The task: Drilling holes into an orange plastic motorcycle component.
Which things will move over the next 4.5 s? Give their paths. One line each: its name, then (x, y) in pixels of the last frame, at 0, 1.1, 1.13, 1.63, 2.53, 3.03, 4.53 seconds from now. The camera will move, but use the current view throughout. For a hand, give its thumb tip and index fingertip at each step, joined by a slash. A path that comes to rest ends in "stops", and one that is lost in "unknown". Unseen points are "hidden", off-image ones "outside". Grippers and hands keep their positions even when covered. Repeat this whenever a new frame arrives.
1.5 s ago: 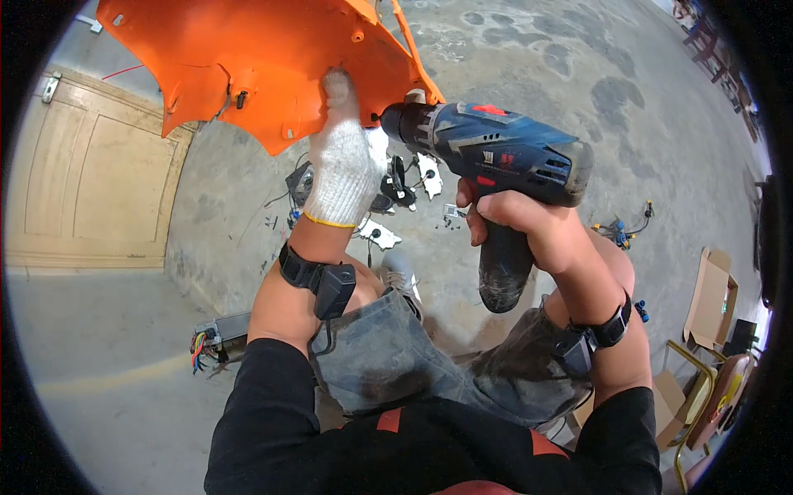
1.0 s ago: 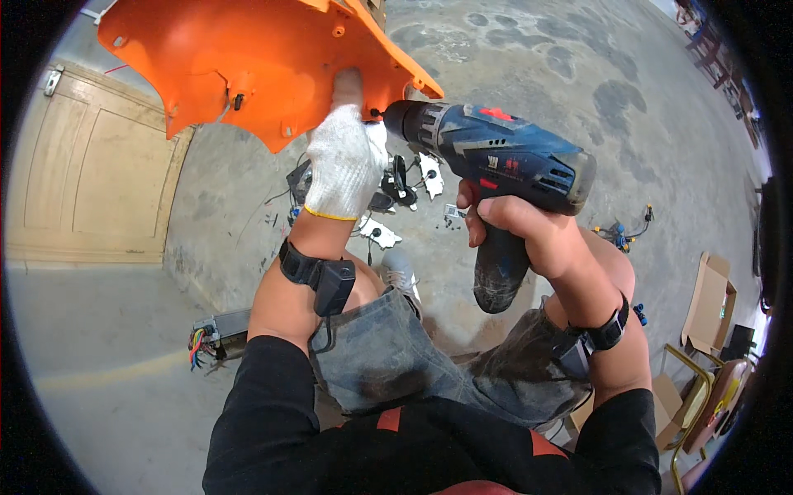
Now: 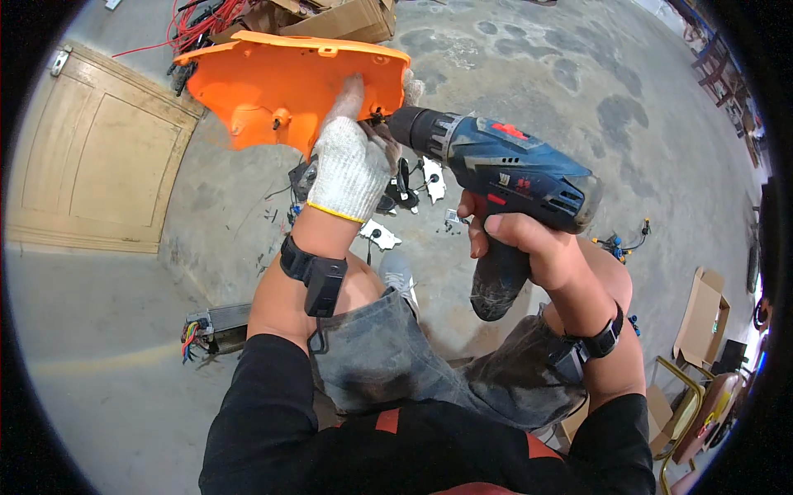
orange plastic motorcycle fairing: (291, 87) (306, 84) (307, 83) (309, 76) (473, 111) (562, 106) (594, 95)
blue cordless drill: (511, 177) (488, 189) (488, 188) (548, 145) (549, 174) (581, 173) (580, 164)
left hand: (353, 79)/(372, 78) (350, 80)/(369, 86) (349, 81)/(367, 86) (362, 95)/(362, 110) (446, 119)/(440, 146) (395, 167)/(404, 156) (473, 163)/(480, 167)
right hand: (493, 220)/(472, 197) (471, 235)/(455, 212) (470, 234)/(455, 212) (501, 157)/(519, 134) (523, 160)/(516, 145) (586, 125)/(571, 130) (605, 127)/(578, 126)

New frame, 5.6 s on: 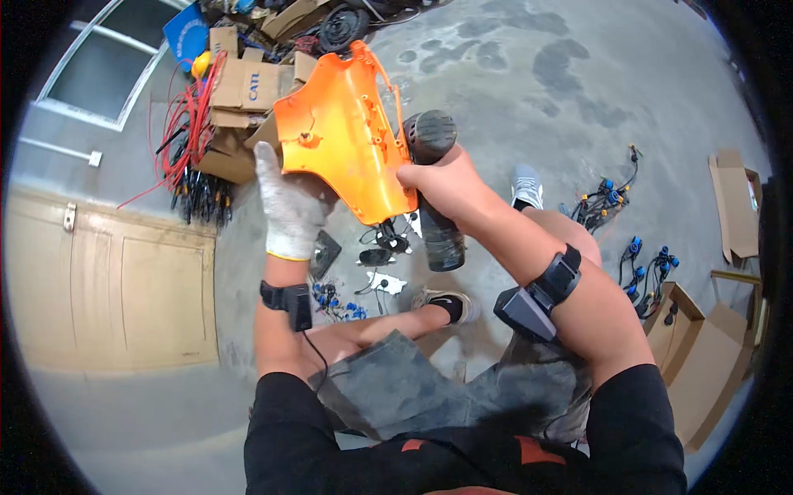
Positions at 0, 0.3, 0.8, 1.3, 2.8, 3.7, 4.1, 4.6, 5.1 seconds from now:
orange plastic motorcycle fairing: (347, 134) (290, 187) (291, 179) (334, 226) (237, 158) (227, 182) (225, 185) (224, 186) (231, 184)
blue cordless drill: (432, 155) (407, 184) (409, 173) (423, 193) (364, 205) (347, 256) (349, 222) (356, 220) (357, 219)
left hand: (254, 145)/(315, 124) (239, 204)/(259, 188) (254, 235)/(226, 197) (326, 281)/(339, 254) (241, 202)/(258, 186) (220, 227)/(247, 195) (218, 236)/(238, 198) (213, 236)/(238, 196) (211, 227)/(232, 189)
right hand: (401, 168)/(400, 150) (381, 216)/(362, 183) (385, 199)/(373, 152) (420, 230)/(395, 203) (360, 249)/(341, 218) (356, 273)/(315, 213) (352, 269)/(339, 252) (361, 270)/(345, 251) (362, 268)/(344, 250)

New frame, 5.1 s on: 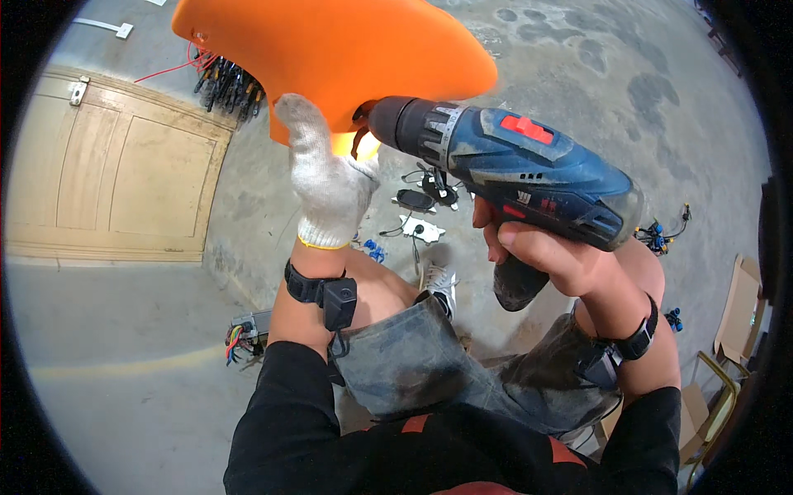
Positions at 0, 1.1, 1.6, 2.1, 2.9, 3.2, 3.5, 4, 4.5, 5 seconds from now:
orange plastic motorcycle fairing: (335, 52) (341, 59) (337, 59) (348, 62) (337, 66) (342, 61) (349, 59) (352, 56) (360, 61) (379, 63)
blue cordless drill: (520, 173) (519, 173) (520, 176) (510, 165) (498, 174) (508, 166) (509, 165) (507, 170) (506, 181) (515, 163)
left hand: (281, 102)/(327, 62) (284, 104)/(329, 65) (279, 109)/(315, 78) (289, 102)/(317, 68) (281, 106)/(317, 74) (291, 107)/(322, 75) (291, 101)/(334, 76) (303, 103)/(338, 82) (310, 95)/(355, 85) (325, 91)/(361, 74)
right hand: (508, 239)/(481, 203) (509, 239)/(483, 206) (507, 241)/(482, 204) (496, 214)/(475, 187) (474, 236)/(470, 179) (486, 233)/(477, 212) (497, 227)/(482, 207) (490, 229)/(483, 217) (491, 232)/(483, 223) (500, 217)/(484, 205)

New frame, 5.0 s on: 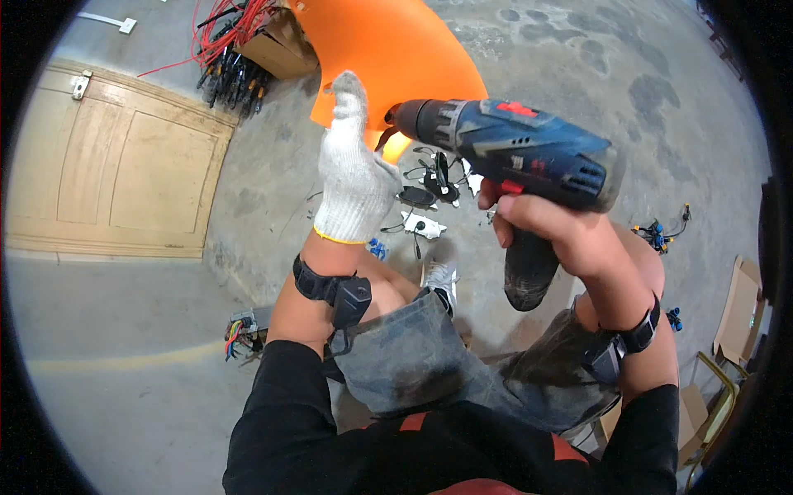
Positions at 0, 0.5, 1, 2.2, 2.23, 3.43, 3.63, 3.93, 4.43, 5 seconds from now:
orange plastic motorcycle fairing: (387, 56) (387, 74) (374, 47) (400, 62) (395, 65) (389, 69) stops
blue cordless drill: (520, 155) (528, 156) (529, 139) (528, 159) (527, 158) (540, 158) stops
left hand: (334, 81)/(368, 67) (325, 80)/(375, 62) (345, 82)/(361, 72) (336, 88)/(369, 88) (333, 90)/(364, 91) (310, 83)/(359, 57) (313, 80)/(358, 53) (317, 82)/(361, 55) (321, 79)/(367, 59) (323, 81)/(368, 62)
right hand: (506, 207)/(490, 196) (522, 204)/(488, 166) (508, 167)/(501, 153) (510, 223)/(493, 203) (509, 223)/(492, 202) (530, 215)/(508, 196) (528, 218)/(508, 200) (529, 215)/(508, 201) (525, 223)/(507, 208) (530, 224)/(507, 195)

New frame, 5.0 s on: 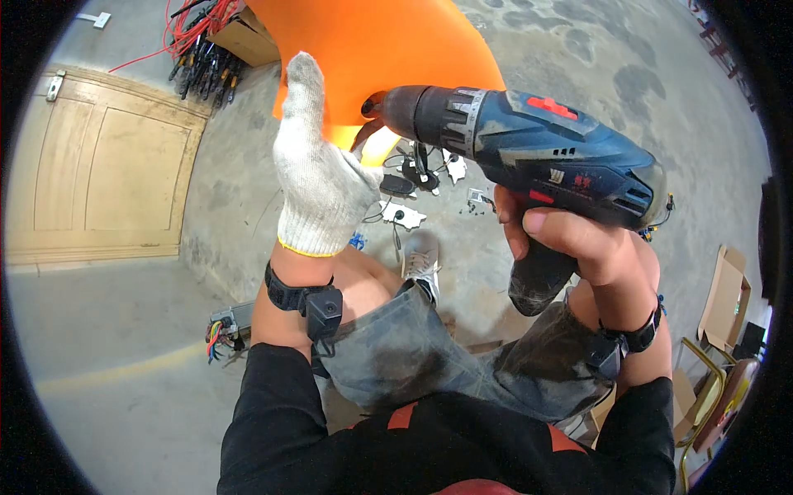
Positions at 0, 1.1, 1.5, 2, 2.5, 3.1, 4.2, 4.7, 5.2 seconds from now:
blue cordless drill: (543, 156) (543, 160) (549, 157) (552, 157) (548, 157) (547, 156) (545, 156) (539, 181) (546, 163)
left hand: (297, 63)/(348, 42) (300, 59)/(352, 40) (312, 71)/(346, 50) (300, 64)/(347, 42) (304, 71)/(349, 49) (379, 107)/(331, 48) (320, 82)/(344, 56) (355, 90)/(329, 57) (385, 119)/(330, 60)
right hand: (531, 223)/(504, 190) (531, 236)/(494, 175) (539, 231)/(497, 166) (552, 228)/(500, 167) (546, 229)/(498, 167) (548, 228)/(499, 166) (543, 234)/(499, 179) (523, 249)/(491, 196) (543, 240)/(502, 186)

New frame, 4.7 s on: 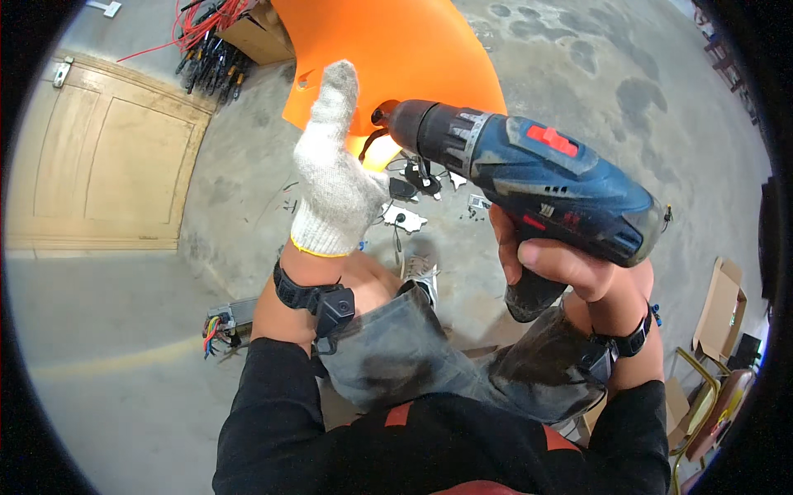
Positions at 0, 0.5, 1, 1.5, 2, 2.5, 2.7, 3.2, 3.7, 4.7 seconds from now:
orange plastic motorcycle fairing: (387, 56) (388, 52) (387, 50) (381, 50) (372, 46) (353, 42) (351, 40) (349, 42) (365, 45) (372, 51)
blue cordless drill: (543, 186) (550, 169) (551, 169) (555, 165) (554, 158) (552, 154) (544, 169) (543, 170) (539, 177) (531, 183)
left hand: (372, 92)/(346, 58) (399, 121)/(347, 61) (345, 77)/(361, 53) (399, 126)/(339, 59) (338, 90)/(328, 57) (375, 137)/(315, 68) (383, 128)/(311, 70) (382, 121)/(319, 70) (370, 101)/(328, 67) (347, 96)/(342, 67)
right hand: (526, 249)/(497, 199) (545, 241)/(508, 190) (545, 239)/(505, 187) (551, 235)/(509, 195) (565, 222)/(506, 168) (562, 219)/(502, 188) (543, 241)/(488, 184) (532, 240)/(496, 210) (523, 247)/(494, 216) (519, 255)/(489, 223)

